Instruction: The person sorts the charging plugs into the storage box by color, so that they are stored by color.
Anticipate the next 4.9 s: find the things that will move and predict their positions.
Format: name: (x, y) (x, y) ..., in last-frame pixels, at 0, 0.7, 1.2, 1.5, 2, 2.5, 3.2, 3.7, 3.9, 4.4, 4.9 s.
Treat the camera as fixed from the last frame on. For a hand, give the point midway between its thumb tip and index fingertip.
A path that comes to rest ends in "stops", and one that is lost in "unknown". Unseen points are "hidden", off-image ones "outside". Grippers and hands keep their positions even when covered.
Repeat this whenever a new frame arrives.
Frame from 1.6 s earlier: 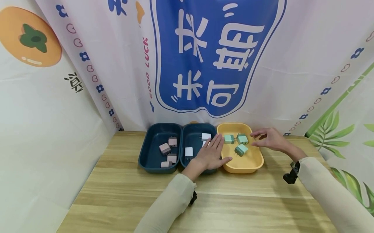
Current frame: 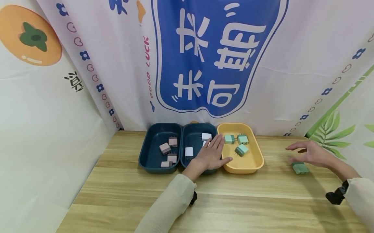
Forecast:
green charging plug: (300, 168) (300, 168) (299, 167) (299, 168) (299, 168) (297, 167) (291, 160) (286, 154) (283, 152) (277, 149) (269, 145)
right hand: (282, 154) (290, 163) (291, 167) (291, 168) (291, 168) (289, 166) (282, 159) (278, 154) (276, 152) (269, 148) (260, 145)

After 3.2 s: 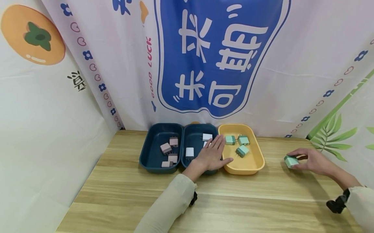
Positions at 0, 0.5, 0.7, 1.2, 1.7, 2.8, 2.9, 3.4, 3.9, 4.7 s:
green charging plug: (292, 161) (287, 155) (284, 153) (278, 150) (270, 146) (248, 144) (247, 144) (243, 144) (238, 144) (228, 151)
right hand: (283, 161) (279, 155) (277, 153) (270, 149) (261, 146) (241, 143) (240, 143) (235, 144) (231, 143) (229, 143)

